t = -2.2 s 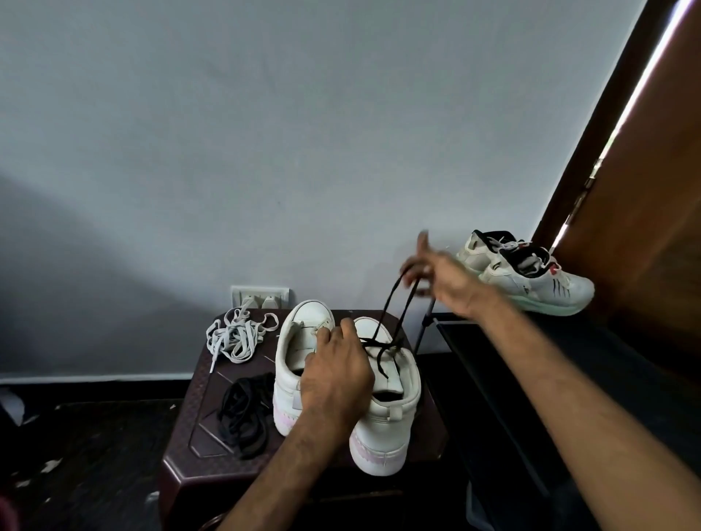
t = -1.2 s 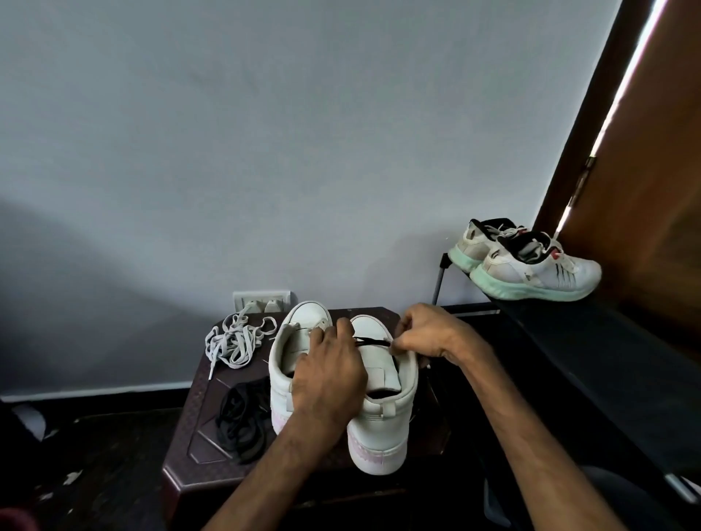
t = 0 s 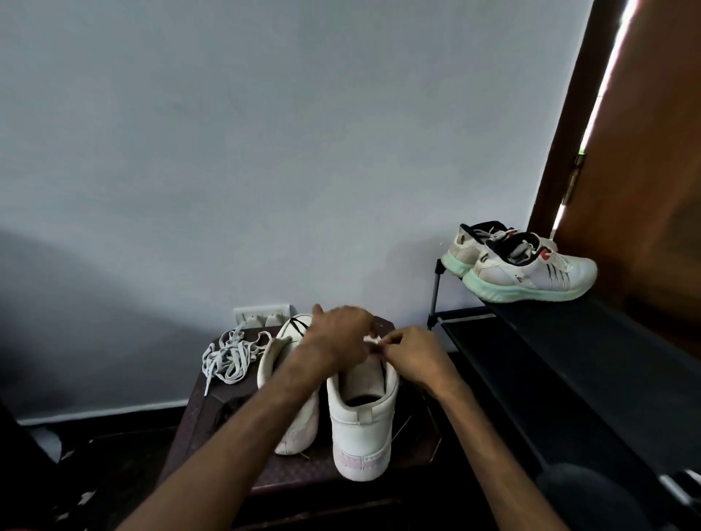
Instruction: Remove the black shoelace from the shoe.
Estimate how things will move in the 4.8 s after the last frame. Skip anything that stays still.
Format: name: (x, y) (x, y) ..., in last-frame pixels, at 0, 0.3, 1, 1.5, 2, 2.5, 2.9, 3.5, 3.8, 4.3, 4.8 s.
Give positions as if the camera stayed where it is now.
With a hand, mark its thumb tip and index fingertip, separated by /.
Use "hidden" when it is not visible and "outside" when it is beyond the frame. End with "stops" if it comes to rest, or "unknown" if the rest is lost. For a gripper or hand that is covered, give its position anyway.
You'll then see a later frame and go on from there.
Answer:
black shoelace: (372, 346) (346, 310) (352, 351) (390, 345) (365, 344) (402, 340) (364, 345) (382, 349) (409, 341) (390, 349) (414, 291)
left hand: (366, 337)/(373, 329) (306, 288)/(317, 280) (329, 306)/(320, 304) (334, 347)/(329, 335) (336, 347)/(330, 340) (340, 345)/(329, 342) (340, 342)/(332, 346) (337, 343)/(332, 345) (338, 343)/(331, 348) (337, 342)/(332, 346) (351, 308)/(348, 308)
right hand: (383, 348)/(375, 352) (384, 349)/(376, 349) (396, 314)/(397, 338) (425, 342)/(425, 337) (374, 348)/(374, 347) (432, 320)/(435, 314) (379, 349)/(383, 351) (378, 351)/(383, 351) (457, 332)/(459, 332) (379, 349)/(384, 348) (415, 278)/(412, 273)

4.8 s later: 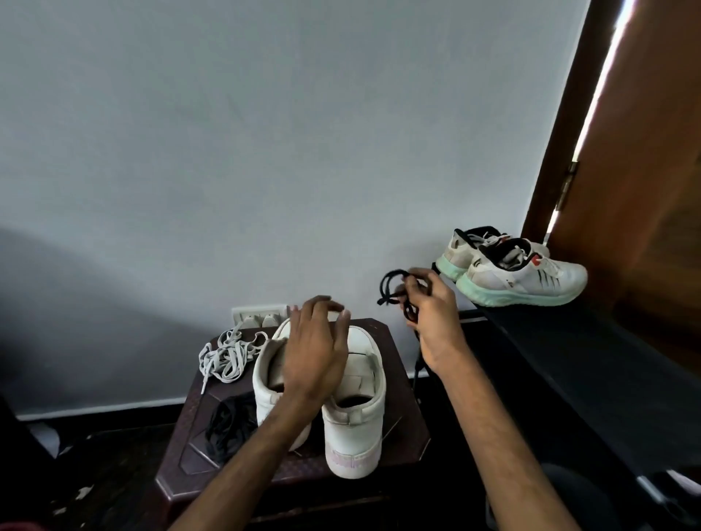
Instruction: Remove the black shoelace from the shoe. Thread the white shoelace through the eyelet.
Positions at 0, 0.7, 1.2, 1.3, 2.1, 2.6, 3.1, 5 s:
black shoelace: (405, 293) (200, 353) hidden hidden hidden (189, 410) (41, 429) hidden
black shoelace: (229, 427) (229, 427) (210, 412) (206, 409) (189, 423) (183, 424) (27, 454) hidden
left hand: (344, 310)/(341, 310) (169, 355)/(185, 372) (204, 397)/(209, 384) (193, 394)/(202, 381) (129, 409)/(167, 390) (201, 396)/(214, 394) (22, 414)/(35, 424) (115, 383)/(129, 378)
right hand: (407, 281)/(403, 276) (208, 320)/(206, 338) (212, 438)/(221, 398) (205, 426)/(224, 387) (182, 448)/(195, 456) (192, 398)/(188, 400) (45, 423)/(16, 428) (150, 348)/(146, 345)

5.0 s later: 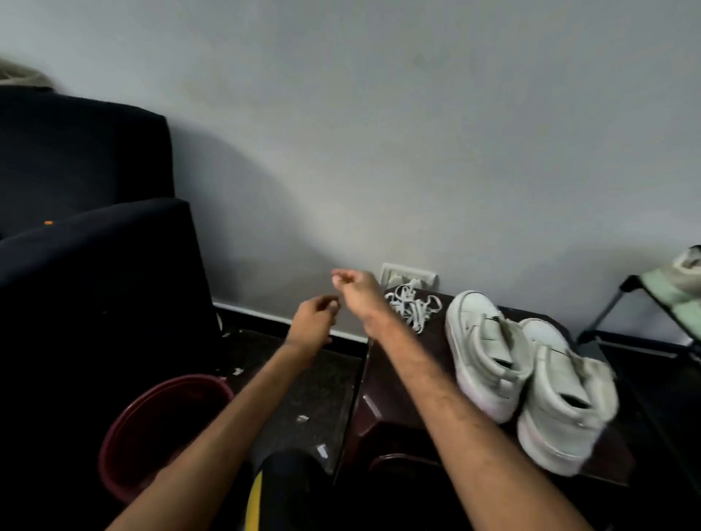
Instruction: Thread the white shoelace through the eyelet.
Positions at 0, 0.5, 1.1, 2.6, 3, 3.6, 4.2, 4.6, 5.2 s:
white shoelace: (411, 307) (401, 306) (388, 201) (395, 242) (545, 148) (523, 268) (521, 149) (456, 371) (434, 373)
white sneaker with pink heel: (487, 357) (487, 357) (487, 357) (487, 357) (487, 357) (487, 357) (487, 357) (500, 359) (494, 370)
white sneaker with pink heel: (564, 396) (564, 396) (564, 396) (564, 396) (564, 396) (564, 396) (561, 397) (564, 369) (579, 375)
left hand: (336, 304)/(340, 303) (396, 318)/(387, 323) (337, 107)/(344, 112) (419, 153)/(430, 235) (481, 206)/(440, 226) (478, 102)/(486, 152) outside (525, 310)/(490, 293) (468, 306)/(450, 325)
right hand: (344, 281)/(338, 277) (407, 315)/(398, 298) (430, 303)/(428, 297) (430, 171)/(423, 194) (640, 94)/(628, 111) outside (575, 370)/(569, 342) (580, 335)/(559, 316) (514, 325)/(504, 325)

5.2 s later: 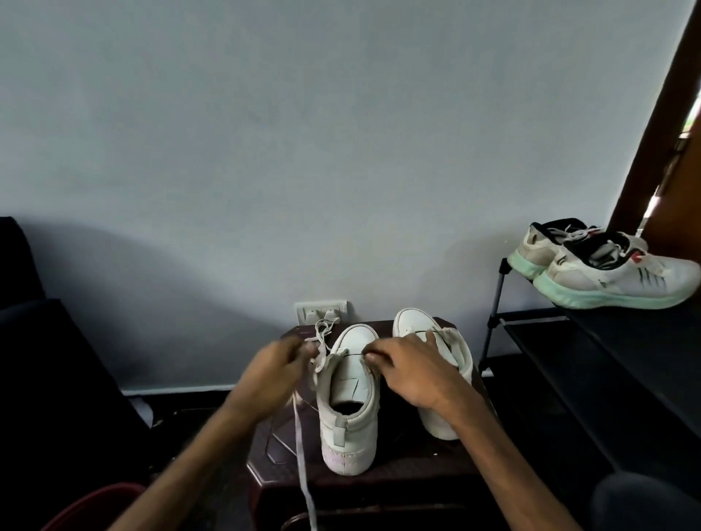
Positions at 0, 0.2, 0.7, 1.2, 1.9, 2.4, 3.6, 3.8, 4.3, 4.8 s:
white shoelace: (298, 422) (331, 357) (421, 320) (404, 365) (404, 383) (400, 390) (393, 383) (393, 379) (422, 397) (425, 394)
white sneaker with pink heel: (349, 401) (352, 404) (352, 404) (352, 404) (351, 404) (349, 404) (345, 406) (344, 406) (351, 406) (366, 403)
left hand: (319, 342)/(308, 366) (345, 249)/(361, 262) (313, 202)/(331, 216) (382, 289)/(395, 291) (356, 351)/(363, 349) (365, 347)/(366, 344) (351, 351)/(337, 356) (334, 344)/(326, 341) (326, 356)/(334, 355) (341, 357)/(342, 358)
right hand: (366, 348)/(365, 349) (342, 316)/(331, 306) (471, 269)/(458, 276) (393, 282)/(388, 281) (376, 331)/(373, 328) (380, 353)/(377, 334) (359, 346)/(359, 342) (355, 350)/(353, 343) (347, 340)/(352, 327) (354, 352)/(353, 354)

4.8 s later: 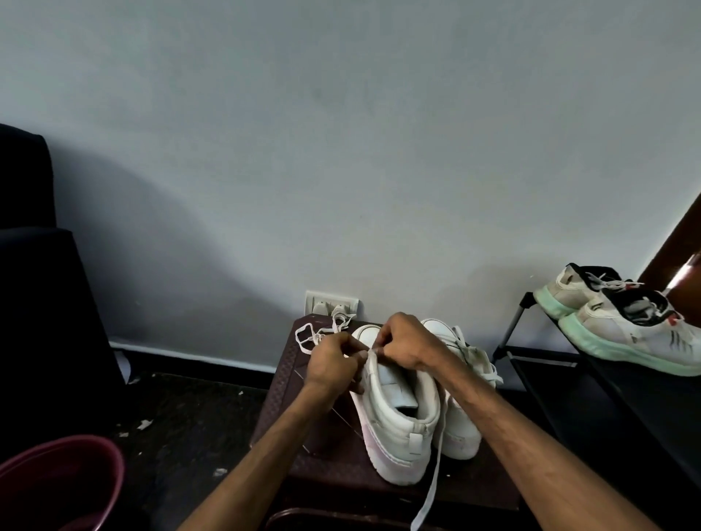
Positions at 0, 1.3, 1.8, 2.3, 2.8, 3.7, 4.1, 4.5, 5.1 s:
white shoelace: (445, 411) (445, 408) (341, 338) (360, 366) (338, 368) (306, 312) (353, 357) (349, 343) (388, 351)
left hand: (363, 355)/(364, 355) (357, 342)/(360, 340) (271, 301)/(277, 294) (349, 347)/(354, 341) (325, 331)/(327, 318) (211, 256)/(206, 262) (359, 331)/(352, 322) (314, 312)/(307, 321) (328, 259)/(337, 282)
right hand: (377, 352)/(374, 354) (362, 362)/(374, 360) (364, 359)/(371, 359) (365, 358)/(376, 354) (364, 362)/(373, 360) (361, 359)/(369, 358) (375, 355)/(372, 355) (390, 354)/(371, 357) (406, 264)/(425, 273)

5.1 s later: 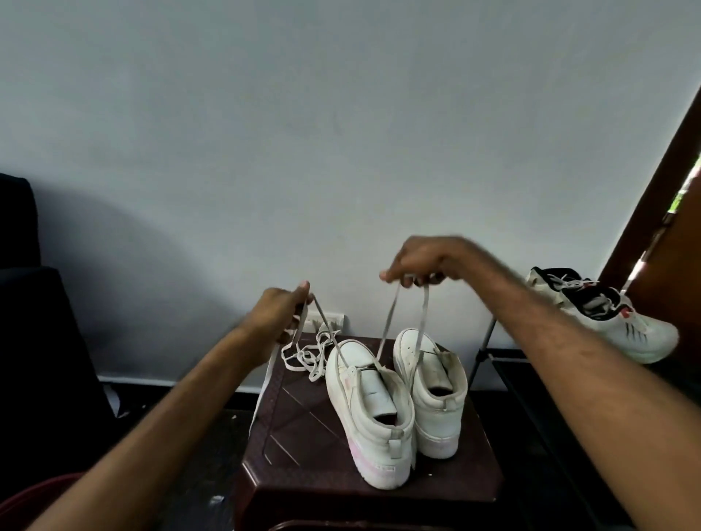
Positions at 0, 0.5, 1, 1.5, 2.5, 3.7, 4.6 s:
white shoelace: (367, 362) (387, 253) (383, 354) (365, 366) (365, 225) (355, 245) (378, 367)
white sneaker with pink heel: (371, 414) (371, 414) (371, 414) (379, 418) (379, 348) (379, 348) (384, 421)
left hand: (306, 281)/(316, 301) (311, 15)/(327, 20) (340, 210)/(355, 195) (358, 379)/(355, 367) (391, 42)/(385, 58) outside (353, 375)/(359, 355)
right hand: (378, 280)/(398, 287) (400, 61)/(375, 53) (398, 227)/(401, 240) (394, 354)/(390, 348) (462, 25)/(445, 60) outside (400, 355)/(403, 341)

